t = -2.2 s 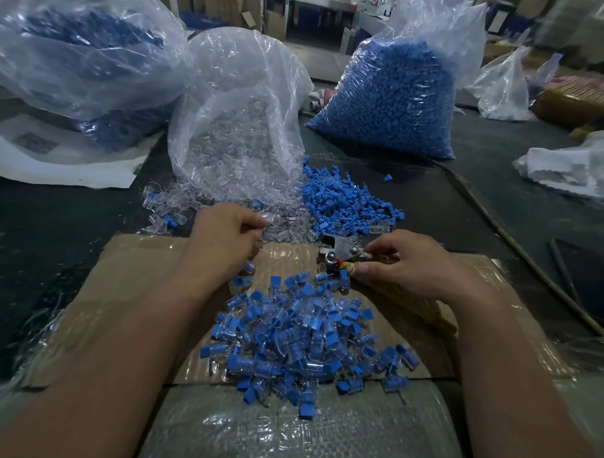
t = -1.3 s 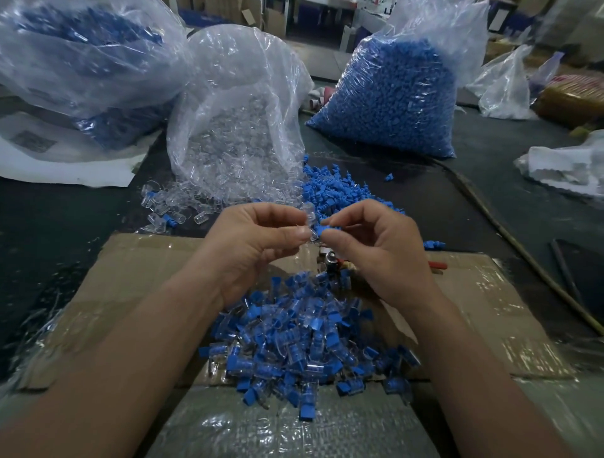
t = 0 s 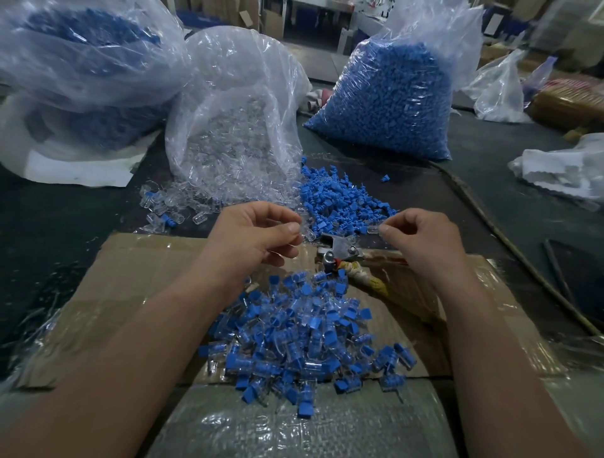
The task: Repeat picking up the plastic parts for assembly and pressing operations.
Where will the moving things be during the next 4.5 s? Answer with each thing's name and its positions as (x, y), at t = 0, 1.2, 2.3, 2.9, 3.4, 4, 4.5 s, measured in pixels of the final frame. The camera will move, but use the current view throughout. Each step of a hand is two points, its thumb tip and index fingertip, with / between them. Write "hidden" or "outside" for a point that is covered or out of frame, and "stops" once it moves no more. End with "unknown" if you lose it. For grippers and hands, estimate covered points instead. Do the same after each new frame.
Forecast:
clear plastic housing: (304, 230) (308, 233) (307, 234) (308, 234) (310, 236) (313, 239) (315, 240)
left hand: (299, 230)/(302, 224) (301, 235)/(303, 229) (302, 231)/(302, 226) (306, 233)/(310, 229) (306, 236)/(310, 233) (312, 243)/(313, 240) (313, 244)/(314, 240)
right hand: (376, 224)/(381, 228) (354, 215)/(349, 214) (307, 236)/(314, 230) (303, 239)/(306, 220) (308, 242)/(311, 205) (311, 245)/(314, 213) (313, 244)/(316, 214)

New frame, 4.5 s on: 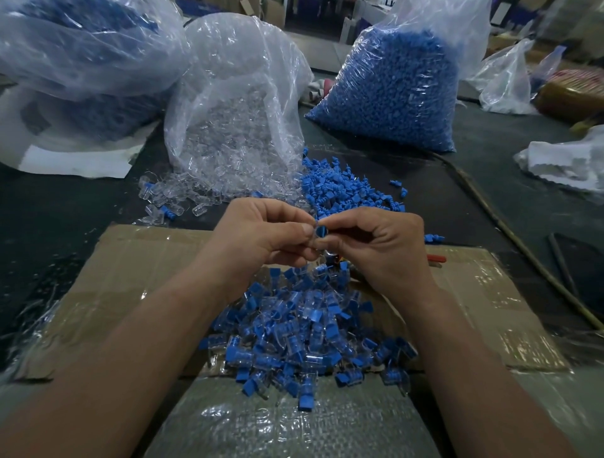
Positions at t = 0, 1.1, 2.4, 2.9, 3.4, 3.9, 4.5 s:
pliers with taped handle: (335, 260) (363, 262) (341, 228) (341, 231) (355, 227) (359, 251) (360, 256)
clear plastic housing: (316, 231) (297, 215) (293, 201) (294, 204) (290, 204) (323, 280) hidden
blue plastic plug: (321, 230) (300, 211) (295, 197) (296, 200) (293, 201) (328, 277) hidden
left hand: (314, 236)/(315, 232) (297, 217)/(296, 215) (292, 205)/(294, 199) (290, 207)/(293, 204) (288, 206)/(289, 203) (323, 278)/(321, 282) (276, 223)/(284, 201)
right hand: (314, 236)/(318, 205) (362, 294)/(364, 241) (336, 254)/(340, 236) (343, 252)/(340, 244) (350, 253)/(348, 229) (350, 276)/(357, 243) (349, 261)/(355, 243)

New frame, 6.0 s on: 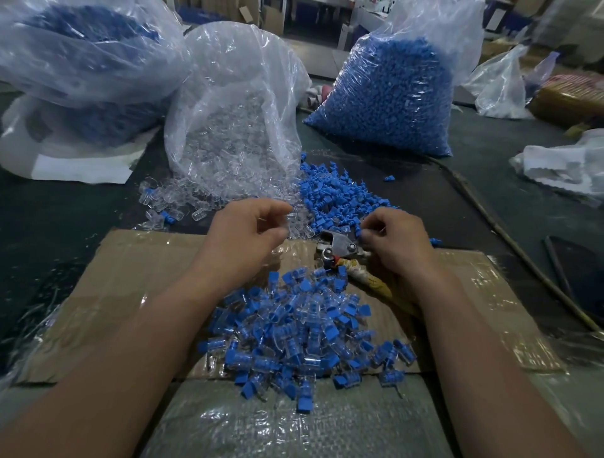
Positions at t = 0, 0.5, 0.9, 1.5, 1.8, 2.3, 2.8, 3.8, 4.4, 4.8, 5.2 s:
pliers with taped handle: (359, 265) (359, 265) (359, 265) (359, 265) (359, 265) (359, 265) (359, 265) (361, 253) (351, 223) (339, 232) (337, 233)
clear plastic housing: (284, 225) (301, 229) (306, 232) (307, 231) (311, 232) (312, 234) (307, 239) (289, 221) (285, 209) stops
blue plastic plug: (359, 232) (310, 226) (308, 226) (311, 228) (316, 230) (317, 233) (312, 238) (293, 217) (288, 205) stops
left hand: (285, 228)/(297, 204) (309, 241)/(298, 229) (300, 231)/(306, 219) (308, 238)/(310, 226) (309, 240)/(314, 229) (309, 243)/(312, 232) (306, 243)/(307, 238) (288, 222)/(291, 220) (283, 209)/(286, 206) stops
right hand: (360, 226)/(357, 225) (310, 226)/(313, 218) (309, 224)/(311, 224) (305, 235)/(302, 204) (310, 242)/(308, 219) (307, 240)/(311, 205) (301, 247)/(302, 218) (369, 274)/(360, 258) (355, 248)/(348, 224) (338, 258)/(334, 230) (331, 259)/(330, 236)

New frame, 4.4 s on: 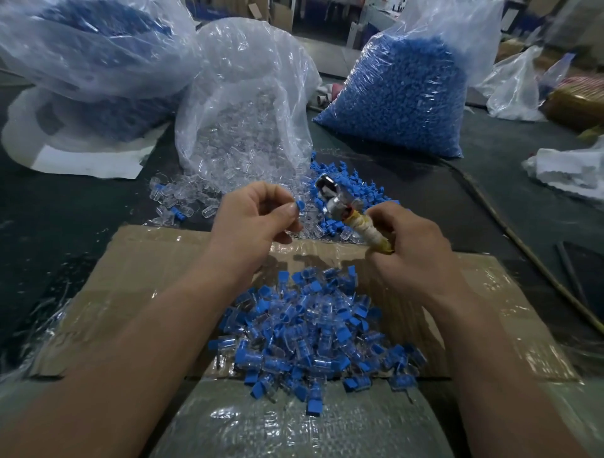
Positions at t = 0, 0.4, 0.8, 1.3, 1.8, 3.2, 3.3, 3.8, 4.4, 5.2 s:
pliers with taped handle: (363, 225) (351, 233) (347, 235) (348, 237) (350, 240) (355, 263) (353, 263) (352, 263) (358, 271) (358, 271)
clear plastic housing: hidden hidden hidden hidden hidden hidden hidden (279, 241) (288, 217) (292, 217)
left hand: (295, 209)/(298, 206) (295, 206)/(300, 202) (295, 206)/(299, 203) (294, 207)/(300, 205) (293, 206)/(294, 201) (297, 239)/(310, 205) (292, 243)/(308, 209) (285, 237)/(289, 225) (287, 204)/(289, 199) (287, 218)/(301, 199)
right hand: (367, 250)/(360, 226) (349, 259)/(346, 231) (342, 260)/(342, 237) (347, 261)/(347, 249) (351, 259)/(342, 233) (338, 283)/(336, 236) (338, 283)/(337, 237) (338, 283)/(337, 236) (397, 218)/(390, 216) (372, 224)/(369, 219)

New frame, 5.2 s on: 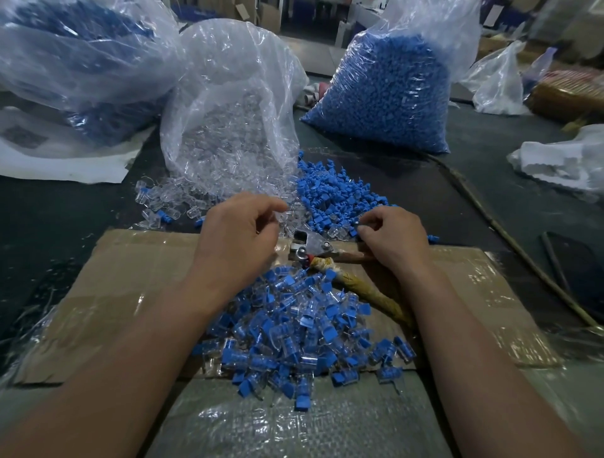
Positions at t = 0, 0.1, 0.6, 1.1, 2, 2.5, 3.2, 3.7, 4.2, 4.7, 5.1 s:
pliers with taped handle: (338, 268) (338, 268) (338, 268) (338, 268) (338, 268) (338, 268) (338, 268) (338, 268) (342, 263) (343, 249) (359, 222)
clear plastic housing: (277, 216) (277, 215) (279, 219) (283, 202) (298, 219) (294, 224) (298, 230) (283, 222) (285, 222) (285, 222) (280, 217)
blue plastic plug: hidden hidden (354, 224) (325, 189) (301, 216) (298, 223) (302, 229) (286, 217) (289, 218) (288, 218) (284, 212)
left hand: (273, 217)/(286, 197) (272, 215)/(284, 193) (275, 222)/(290, 208) (281, 201)/(286, 200) (300, 223)/(313, 206) (293, 226)/(295, 219) (302, 234)/(299, 225) (281, 224)/(284, 218) (282, 224)/(286, 219) (284, 223)/(285, 216) (278, 217)/(279, 210)
right hand: (360, 221)/(357, 216) (350, 224)/(346, 209) (355, 217)/(351, 215) (322, 189)/(319, 183) (294, 220)/(291, 215) (285, 241)/(285, 208) (293, 243)/(289, 214) (349, 270)/(342, 241) (343, 282)/(330, 243) (354, 262)/(340, 259) (361, 243)/(360, 226)

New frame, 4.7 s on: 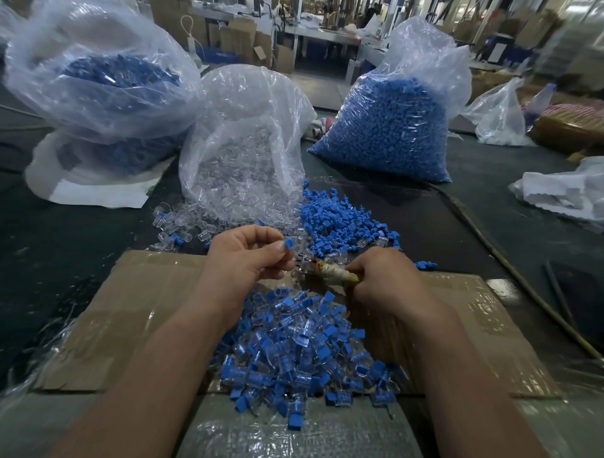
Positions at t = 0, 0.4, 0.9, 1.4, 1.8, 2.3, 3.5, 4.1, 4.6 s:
pliers with taped handle: (338, 273) (351, 248) (326, 255) (329, 259) (327, 261) (346, 278) (352, 290) stops
clear plastic housing: (286, 246) (282, 242) (279, 236) (281, 239) (280, 241) (295, 279) hidden hidden hidden
blue plastic plug: (289, 243) (285, 238) (281, 233) (283, 235) (283, 237) (300, 277) hidden hidden hidden
clear plastic housing: hidden hidden hidden hidden hidden hidden hidden (266, 258) (276, 244)
left hand: (285, 248)/(286, 242) (281, 242)/(281, 236) (276, 236)/(280, 230) (279, 236)/(284, 233) (277, 238)/(282, 236) (290, 278)/(297, 271) (280, 245)/(277, 221) (264, 251)/(273, 242) (276, 240)/(279, 236)
right hand: (353, 286)/(339, 283) (359, 268)/(357, 252) (327, 275)/(326, 247) (331, 277)/(333, 270) (326, 278)/(325, 268) (337, 303)/(341, 262) (364, 257)/(360, 254) (374, 248)/(367, 246) (353, 252)/(345, 243)

